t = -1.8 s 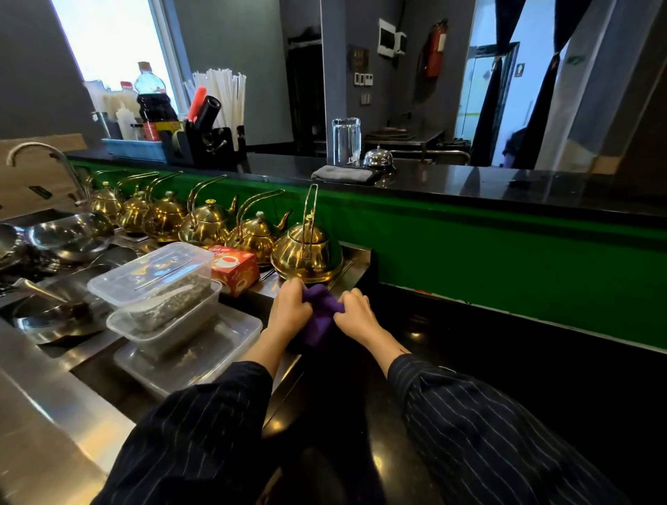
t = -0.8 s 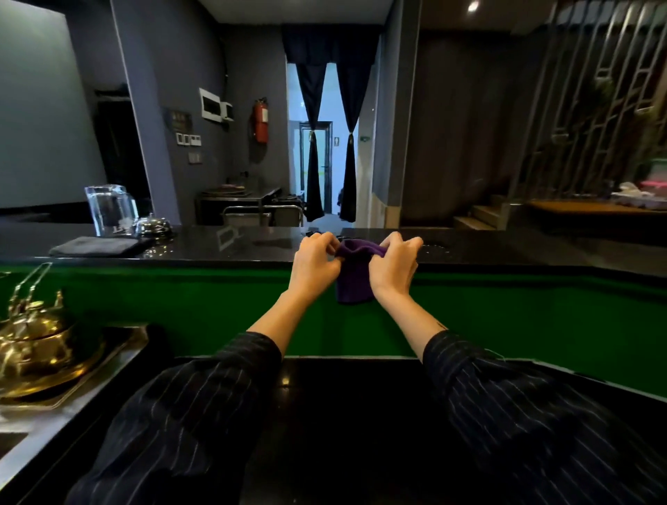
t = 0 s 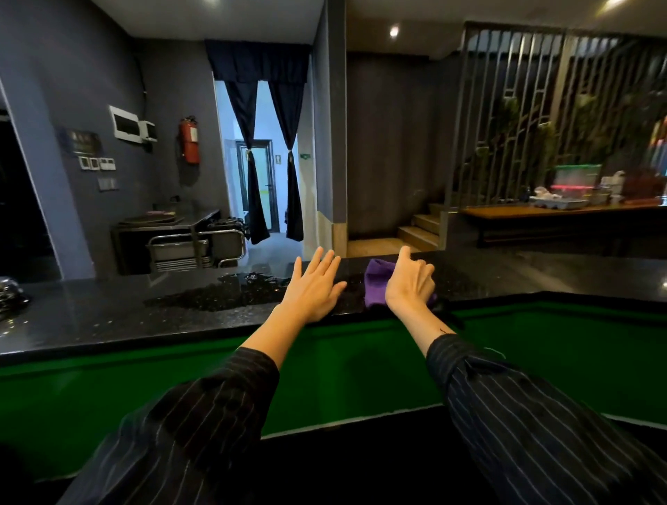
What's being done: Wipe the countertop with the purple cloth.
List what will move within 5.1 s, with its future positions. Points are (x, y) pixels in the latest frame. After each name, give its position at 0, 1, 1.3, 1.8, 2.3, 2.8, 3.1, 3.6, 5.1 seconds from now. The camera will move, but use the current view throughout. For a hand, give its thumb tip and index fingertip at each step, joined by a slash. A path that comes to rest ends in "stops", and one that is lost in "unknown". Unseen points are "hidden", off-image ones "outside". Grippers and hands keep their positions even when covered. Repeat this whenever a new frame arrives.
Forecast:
purple cloth: (381, 281) (389, 269) (359, 277) (340, 273) (318, 268) (347, 277) (314, 270) (254, 277) (222, 277)
left hand: (345, 281)/(338, 254) (333, 310)/(341, 287) (332, 312)/(344, 291) (336, 311)/(343, 290) (336, 310)/(344, 291) (301, 322)/(311, 298) (267, 316)/(277, 291) (239, 324)/(251, 293) (144, 321)/(141, 298)
right hand: (402, 269)/(407, 257) (371, 268)/(384, 263) (351, 277)/(348, 268) (334, 272)/(335, 262) (300, 265)/(308, 264) (329, 277)/(336, 274) (310, 264)/(297, 284) (243, 276)/(251, 300) (213, 266)/(223, 287)

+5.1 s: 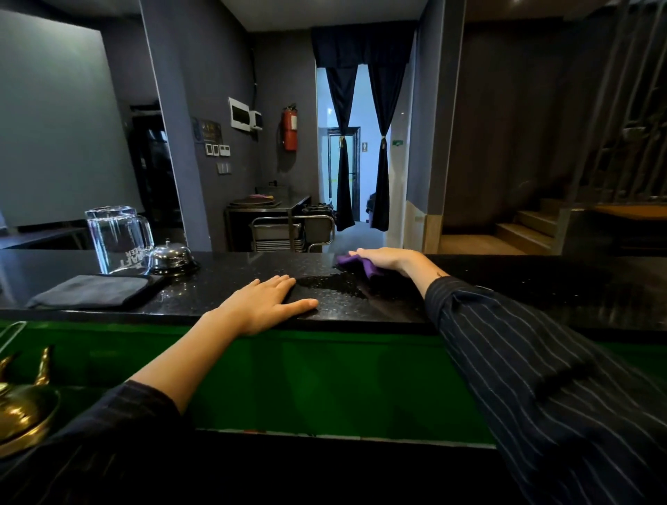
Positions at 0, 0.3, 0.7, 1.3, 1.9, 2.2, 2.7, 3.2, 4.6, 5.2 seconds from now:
purple cloth: (363, 263) (331, 273) (329, 275) (321, 278) (403, 280) (371, 295) (420, 279) (504, 289) (522, 269) (499, 258)
left hand: (313, 303)/(295, 276) (311, 303)/(294, 276) (311, 303)/(292, 276) (310, 304)/(285, 282) (350, 316)/(334, 285) (351, 316)/(334, 288) (367, 305)/(353, 285) (458, 313)/(437, 290) (499, 305)/(483, 290) (481, 301)/(483, 286)
right hand: (357, 250)/(361, 274) (320, 270)/(316, 264) (299, 270)/(317, 259) (287, 280)/(304, 268) (388, 280)/(393, 270) (366, 309)/(347, 277) (398, 285)/(400, 274) (489, 288)/(488, 274) (514, 271)/(504, 265) (485, 259)/(486, 254)

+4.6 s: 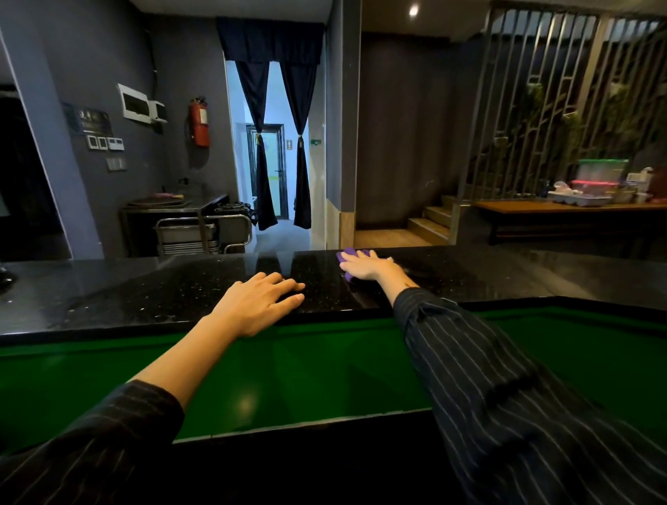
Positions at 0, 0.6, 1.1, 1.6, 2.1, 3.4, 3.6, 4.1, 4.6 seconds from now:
purple cloth: (353, 261) (345, 253) (327, 258) (287, 267) (277, 261) (165, 279) (132, 283) (138, 294) (126, 320)
left hand: (302, 296)/(303, 283) (296, 293)/(305, 279) (295, 292)/(304, 279) (271, 290)/(283, 285) (180, 296)/(196, 289) (53, 301)/(78, 283) (56, 298)/(75, 276) (42, 315)/(57, 289) (37, 325)/(73, 308)
right hand: (343, 264)/(343, 259) (329, 254)/(338, 249) (316, 257)/(315, 251) (282, 271)/(272, 263) (255, 264)/(268, 255) (155, 280)/(167, 263) (107, 284)/(133, 268) (118, 292)/(139, 278) (86, 330)/(121, 292)

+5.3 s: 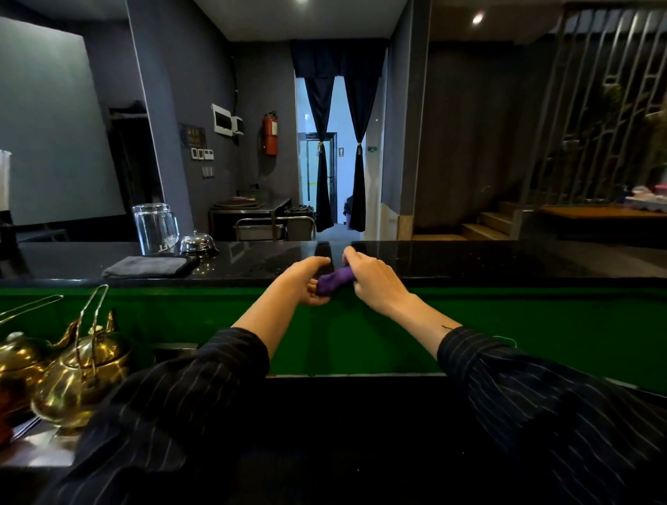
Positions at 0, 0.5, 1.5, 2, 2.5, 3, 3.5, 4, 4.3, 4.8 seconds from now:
purple cloth: (336, 280) (378, 283) (517, 242) (511, 255) (476, 252) (443, 249) (420, 247) (437, 254) (447, 258) (382, 259)
left hand: (333, 263)/(326, 278) (379, 258)/(381, 251) (449, 253)/(445, 251) (450, 259)/(449, 256) (439, 257)/(448, 256) (432, 256)/(442, 254) (422, 256)/(437, 254) (396, 265)/(409, 263) (379, 265)/(392, 265) (351, 266)/(361, 266)
right hand: (360, 273)/(348, 259) (392, 330)/(409, 272) (501, 218)/(507, 224) (491, 254)/(492, 249) (470, 253)/(470, 253) (441, 247)/(438, 241) (421, 249)/(418, 243) (416, 254)/(424, 251) (440, 252)/(449, 260) (372, 259)/(381, 260)

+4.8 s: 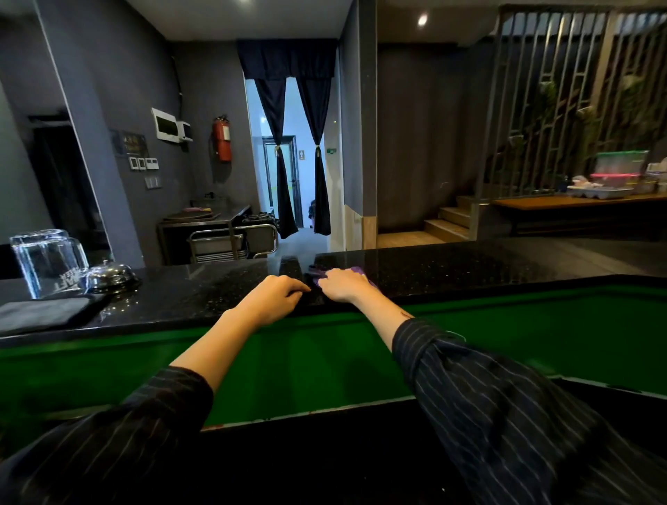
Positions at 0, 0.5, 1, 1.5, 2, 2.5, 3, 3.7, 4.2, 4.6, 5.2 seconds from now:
purple cloth: (336, 277) (361, 257) (294, 272) (268, 261) (251, 269) (264, 280) (196, 294) (356, 282) (244, 287) (286, 263) (225, 280)
left hand: (297, 292)/(310, 289) (279, 290)/(292, 286) (271, 297)/(280, 279) (214, 319)/(225, 291) (217, 321)/(196, 266) (207, 335)/(181, 280) (175, 341)/(169, 279) (204, 326)/(200, 301) (210, 305)/(214, 295) (208, 305)/(214, 294) (220, 306)/(222, 293)
right hand: (323, 279)/(335, 278) (355, 253)/(367, 260) (290, 269)/(292, 276) (266, 265)/(280, 278) (243, 270)/(251, 271) (262, 282)/(263, 280) (169, 306)/(174, 296) (352, 279)/(356, 284) (239, 288)/(248, 280) (277, 264)/(289, 259) (228, 283)/(224, 276)

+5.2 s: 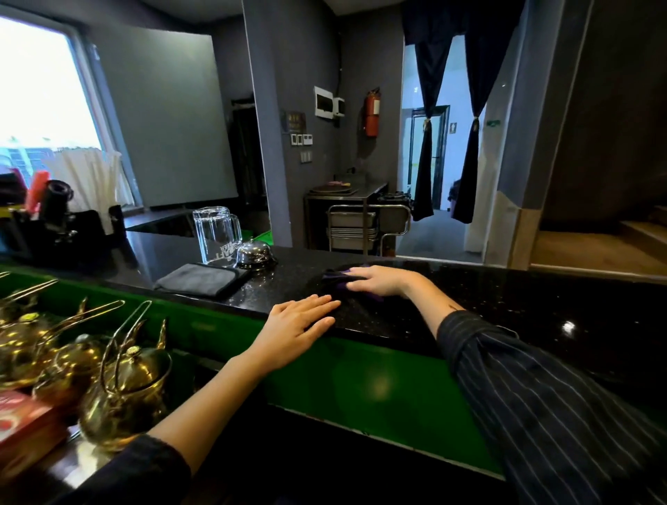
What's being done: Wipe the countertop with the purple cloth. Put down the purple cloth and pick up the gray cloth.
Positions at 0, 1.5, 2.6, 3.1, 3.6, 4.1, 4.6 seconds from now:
purple cloth: (348, 280) (194, 438) (145, 493) (141, 500) stops
gray cloth: (200, 280) (200, 280) (200, 280) (200, 280) (205, 279) (220, 272) (261, 273)
left hand: (336, 320)/(342, 299) (148, 453)/(173, 419) outside/(96, 497) (106, 423)/(130, 386) (157, 279)/(165, 264) (183, 269)/(182, 263) (221, 275)/(219, 255)
right hand: (350, 285)/(348, 274) outside/(163, 470) outside/(125, 492) (163, 435)/(173, 412) (212, 282)/(228, 277) (216, 278)/(231, 272) (260, 291)/(262, 276)

